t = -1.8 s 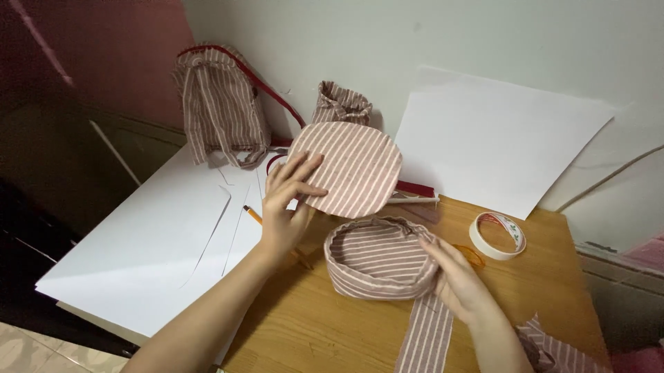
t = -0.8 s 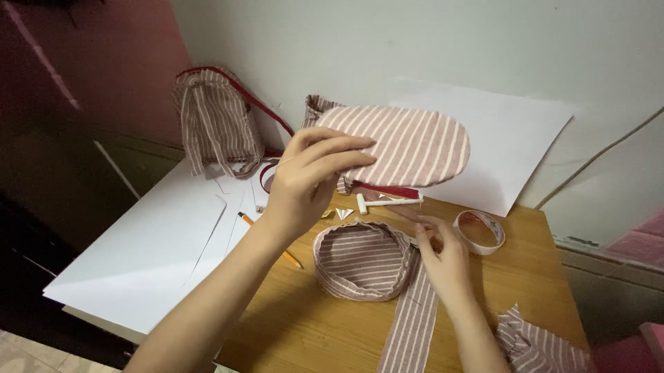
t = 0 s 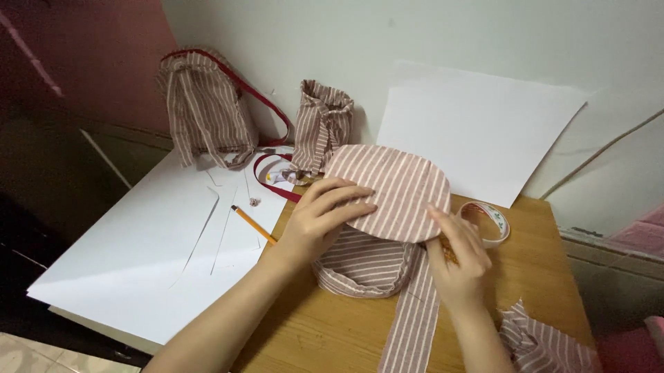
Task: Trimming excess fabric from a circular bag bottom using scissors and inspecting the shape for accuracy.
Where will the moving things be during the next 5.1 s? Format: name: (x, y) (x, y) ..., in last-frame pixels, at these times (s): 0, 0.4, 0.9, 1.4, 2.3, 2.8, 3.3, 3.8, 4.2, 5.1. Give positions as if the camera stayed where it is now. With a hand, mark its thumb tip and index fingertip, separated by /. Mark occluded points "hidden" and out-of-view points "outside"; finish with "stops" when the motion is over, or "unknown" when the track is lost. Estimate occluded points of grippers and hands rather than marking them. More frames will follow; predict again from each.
left hand: (359, 207)/(371, 203) (330, 195)/(340, 174) (331, 191)/(339, 173) (331, 187)/(334, 179) (323, 185)/(328, 176) (318, 186)/(327, 176) (325, 186)/(328, 176) (331, 190)/(332, 182) (338, 196)/(340, 189) (338, 196)/(333, 170)
right hand: (432, 233)/(434, 212) (441, 232)/(443, 210) (446, 234)/(449, 209) (434, 238)/(458, 202) (416, 240)/(465, 196) (415, 240)/(460, 196) (431, 233)/(447, 204) (438, 231)/(446, 216) (452, 230)/(457, 216) (444, 232)/(449, 215)

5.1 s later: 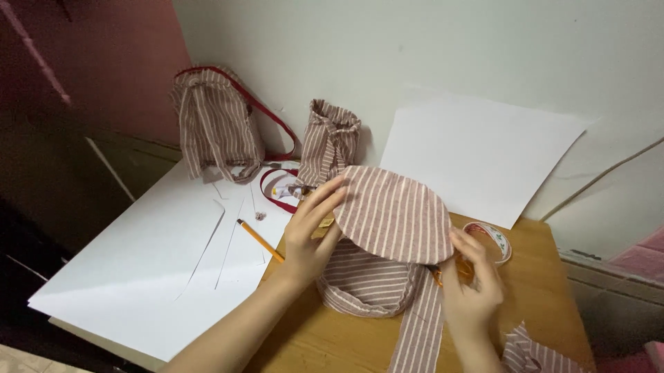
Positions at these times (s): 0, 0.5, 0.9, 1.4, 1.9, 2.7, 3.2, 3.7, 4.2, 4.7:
oval striped fabric panel: (393, 214) (420, 196) (414, 196) (397, 204) (402, 201) (394, 205) (439, 187) (397, 208) (400, 213) (400, 215)
left hand: (345, 215)/(342, 190) (361, 219)/(362, 199) (373, 229)/(372, 205) (368, 224)/(364, 215) (363, 220)/(362, 214) (364, 223)/(364, 218) (326, 195)/(317, 179) (352, 209)/(359, 195) (355, 213)/(360, 199) (351, 208)/(359, 195)
right hand: (447, 253)/(453, 236) (452, 239)/(448, 236) (441, 242)/(442, 230) (426, 251)/(427, 238) (431, 248)/(432, 237) (426, 251)/(425, 241) (457, 241)/(461, 225) (435, 259)/(431, 235) (459, 240)/(470, 216) (461, 243)/(461, 233)

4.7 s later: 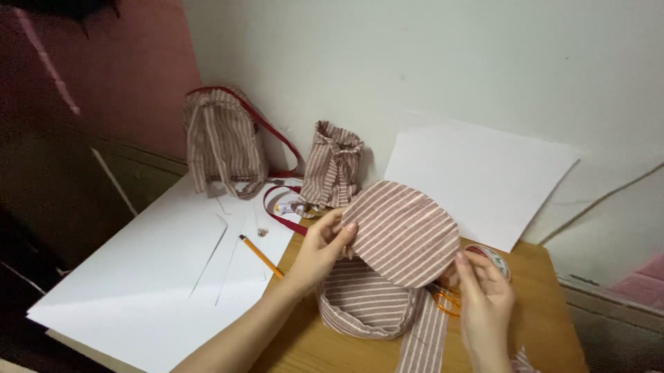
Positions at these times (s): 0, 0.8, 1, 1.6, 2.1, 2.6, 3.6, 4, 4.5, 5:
left hand: (353, 226)/(361, 213) (353, 227)/(361, 214) (345, 222)/(346, 205) (347, 225)/(344, 218) (342, 218)/(333, 201) (354, 226)/(350, 216) (327, 210)/(319, 193) (355, 230)/(346, 198) (349, 222)/(341, 201) (319, 204)/(309, 192)
right hand: (459, 262)/(459, 253) (428, 273)/(423, 275) (429, 269)/(425, 276) (418, 278)/(415, 282) (428, 269)/(427, 267) (420, 279)/(416, 275) (427, 270)/(424, 263) (419, 276)/(416, 276) (419, 273)/(418, 273) (431, 268)/(430, 265)

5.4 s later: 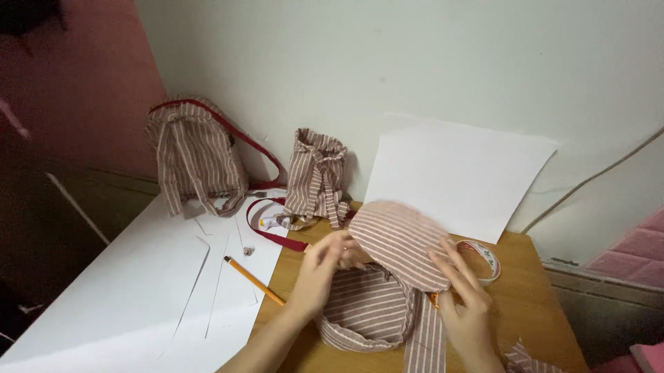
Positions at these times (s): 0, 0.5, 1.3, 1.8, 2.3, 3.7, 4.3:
oval striped fabric panel: (403, 245) (399, 236) (391, 230) (386, 225) (396, 226) (414, 288) (410, 289)
left hand: (345, 240)/(361, 239) (357, 249)/(363, 240) (352, 244)/(354, 231) (349, 243)/(349, 230) (347, 242)/(343, 227) (381, 285)/(386, 253) (387, 293)/(396, 265)
right hand: (444, 287)/(436, 254) (463, 269)/(468, 241) (414, 285)/(414, 276) (403, 290)/(411, 266) (417, 280)/(421, 262) (416, 282)/(432, 280) (424, 280)/(440, 287)

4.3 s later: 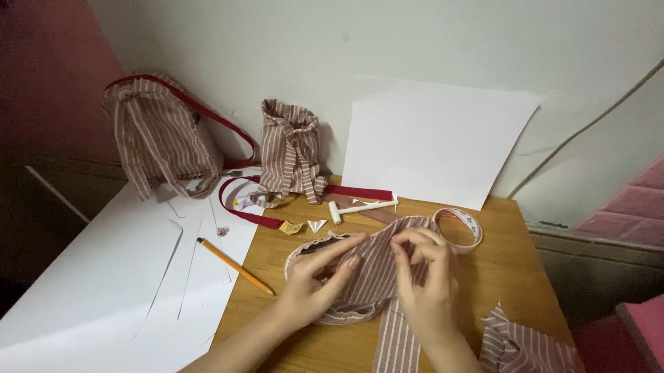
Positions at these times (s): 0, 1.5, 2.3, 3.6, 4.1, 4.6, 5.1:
oval striped fabric panel: (379, 261) (380, 242) (381, 243) (380, 244) (372, 234) (373, 241) (375, 246)
left hand: (354, 266)/(363, 237) (334, 238)/(336, 211) (330, 236)/(332, 207) (338, 246)/(343, 221) (324, 229)/(325, 202) (329, 235)/(331, 208) (336, 240)/(341, 215)
right hand: (395, 251)/(409, 257) (413, 242)/(430, 224) (453, 230)/(471, 217) (420, 242)/(427, 234) (460, 226)/(491, 215) (411, 242)/(438, 218) (420, 239)/(426, 230)

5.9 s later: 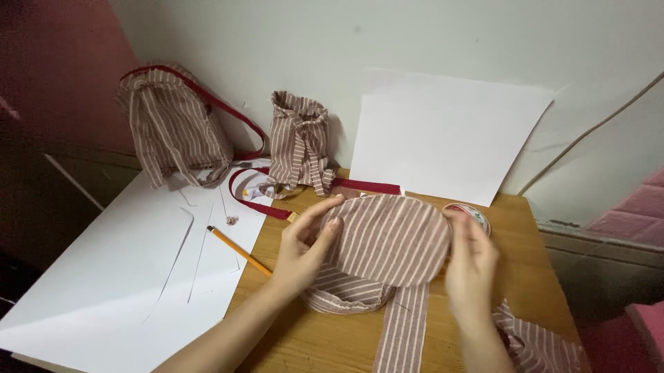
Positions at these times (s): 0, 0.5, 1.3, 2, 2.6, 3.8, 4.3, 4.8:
oval striped fabric panel: (386, 240) (373, 220) (397, 214) (380, 231) (388, 233) (122, 297) (126, 289) (126, 289)
tiny striped fabric scrap: (231, 220) (231, 220) (231, 220) (231, 220) (231, 220) (231, 220) (242, 205) (255, 188)
left hand: (337, 226)/(341, 201) (324, 221)/(328, 197) (333, 241)/(357, 239) (345, 237)/(341, 196) (353, 235)/(359, 200) (81, 323)/(19, 292) (213, 227)/(219, 216) (236, 199)/(236, 201)
right hand: (456, 223)/(440, 216) (431, 231)/(443, 201) (437, 227)/(438, 208) (409, 241)/(419, 213) (414, 240)/(424, 206) unknown

